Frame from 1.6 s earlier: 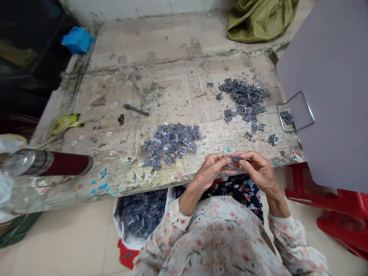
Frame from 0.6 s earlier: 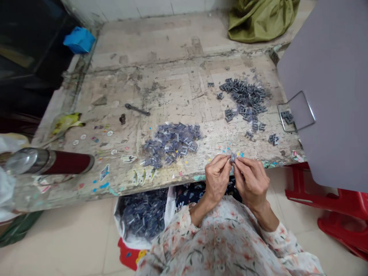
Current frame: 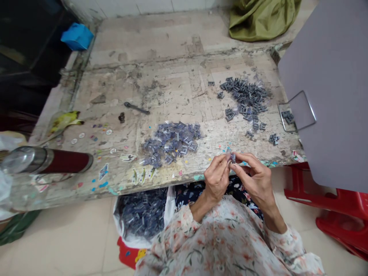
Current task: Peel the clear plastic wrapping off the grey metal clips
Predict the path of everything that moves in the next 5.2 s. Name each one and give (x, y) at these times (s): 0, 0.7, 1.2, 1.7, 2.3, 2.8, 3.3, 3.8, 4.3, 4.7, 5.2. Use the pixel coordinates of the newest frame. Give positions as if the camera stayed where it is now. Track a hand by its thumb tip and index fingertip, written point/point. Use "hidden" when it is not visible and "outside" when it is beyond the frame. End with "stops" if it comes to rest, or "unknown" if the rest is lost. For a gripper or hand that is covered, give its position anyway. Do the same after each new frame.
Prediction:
small grey metal clip: (233, 158) (233, 162) (231, 163) (230, 165) (227, 155) (222, 158) (219, 156) hidden hidden hidden hidden
small grey metal clip: (250, 134) (250, 134) (250, 134) (250, 134) (250, 134) (250, 134) (250, 134) (255, 129) (240, 148) (239, 150) (242, 151)
left hand: (229, 166)/(234, 154) (229, 164)/(234, 159) (231, 160)/(234, 169) (232, 163)/(234, 170) (225, 154)/(228, 152) (220, 162)/(225, 157) (217, 158)/(221, 156) (187, 130)/(185, 121) (242, 148)/(239, 155) (237, 146)/(236, 157) (240, 153)/(239, 158)
right hand: (233, 166)/(233, 157) (234, 168)/(231, 162) (233, 169)/(228, 153) (231, 171)/(226, 157) (231, 160)/(228, 150) (226, 161)/(223, 160) (233, 156)/(230, 155) (253, 131)/(257, 129) (235, 151)/(237, 147) (235, 154)/(236, 149) (244, 148)/(242, 150)

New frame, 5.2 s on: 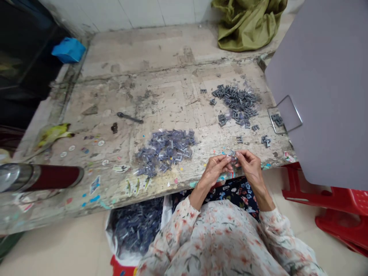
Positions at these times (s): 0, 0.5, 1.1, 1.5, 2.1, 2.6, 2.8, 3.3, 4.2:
small grey metal clip: (233, 156) (231, 158) (233, 162) (232, 162) (230, 162) (230, 160) (228, 161) (227, 162) (223, 164)
left hand: (233, 157)/(233, 162) (230, 157)/(229, 160) (236, 162)/(233, 165) (232, 160)/(233, 161) (230, 162)/(235, 163) (228, 165)/(233, 160) (226, 165)/(232, 160) (225, 168)/(231, 162) (221, 167)/(226, 162)
right hand: (236, 153)/(235, 155) (236, 159)/(234, 156) (236, 163)/(236, 160) (239, 168)/(235, 164) (234, 172)/(230, 166) (234, 169)/(230, 166) (231, 167)/(232, 158) (229, 168)/(228, 163) (227, 167)/(223, 164)

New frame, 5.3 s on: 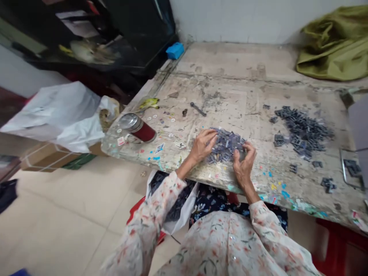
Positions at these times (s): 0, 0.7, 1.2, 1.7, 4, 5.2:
pile of plastic-wrapped clips: (224, 146) (201, 148) (194, 154) (195, 153) (184, 158) (184, 158)
white sack of wrapped clips: (175, 204) (175, 204) (175, 204) (173, 193) (175, 193) (172, 195)
left hand: (216, 138)/(221, 135) (206, 131)/(212, 136) (169, 148)/(176, 154) (199, 203)/(202, 200) (160, 220)/(166, 221) (150, 174)/(152, 177)
right hand: (238, 151)/(242, 144) (212, 142)/(217, 134) (207, 148)/(210, 137) (209, 146)/(209, 137) (196, 194)/(199, 190) unknown

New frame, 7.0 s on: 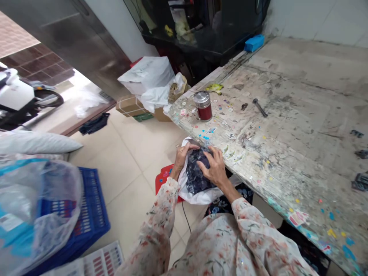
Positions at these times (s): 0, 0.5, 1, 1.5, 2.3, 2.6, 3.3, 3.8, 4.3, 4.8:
white sack of wrapped clips: (198, 175) (217, 174) stops
small bunch of grey clips: hidden outside outside (362, 192) stops
small grey metal clip: hidden hidden hidden hidden hidden hidden (341, 213) outside outside (367, 234)
left hand: (190, 144)/(199, 148) (211, 148)/(214, 151) (311, 187)/(310, 197) (334, 201)/(330, 209) (338, 195)/(340, 192) (331, 195)/(337, 197) (347, 213)/(335, 216) (356, 220)/(359, 218) outside outside/(354, 222)
right hand: (200, 162)/(202, 152) (257, 186)/(249, 184) (355, 184)/(351, 176) outside outside/(354, 224) outside/(366, 214) (339, 222)/(341, 206) outside outside outside/(362, 231)

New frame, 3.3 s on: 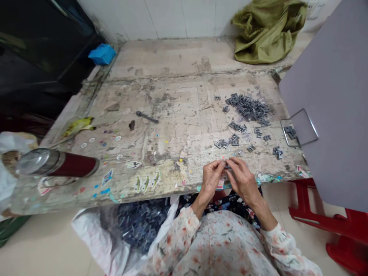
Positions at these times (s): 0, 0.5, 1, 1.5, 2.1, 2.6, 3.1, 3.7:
small grey metal clip: (227, 164) (249, 167) (247, 160) (241, 165) (239, 167) (237, 167) stops
left hand: (226, 163)/(228, 167) (241, 156)/(241, 153) (244, 162)/(239, 154) (240, 165)/(235, 162) (239, 163)/(237, 165) (238, 166)/(237, 167) (237, 166)/(237, 167) (234, 168)/(237, 168)
right hand: (229, 171)/(224, 160) (253, 163)/(250, 162) (251, 160)/(247, 160) (244, 166)/(241, 164) (246, 174)/(243, 168) (242, 177)/(238, 170) (241, 177)/(236, 170) (239, 176)/(236, 162)

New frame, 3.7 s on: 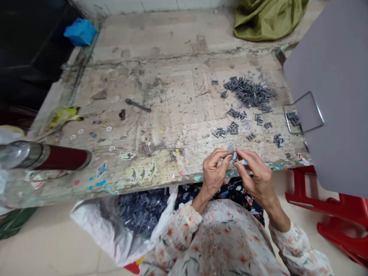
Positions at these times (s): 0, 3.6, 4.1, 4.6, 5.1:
small grey metal clip: (234, 156) hidden hidden hidden (235, 167)

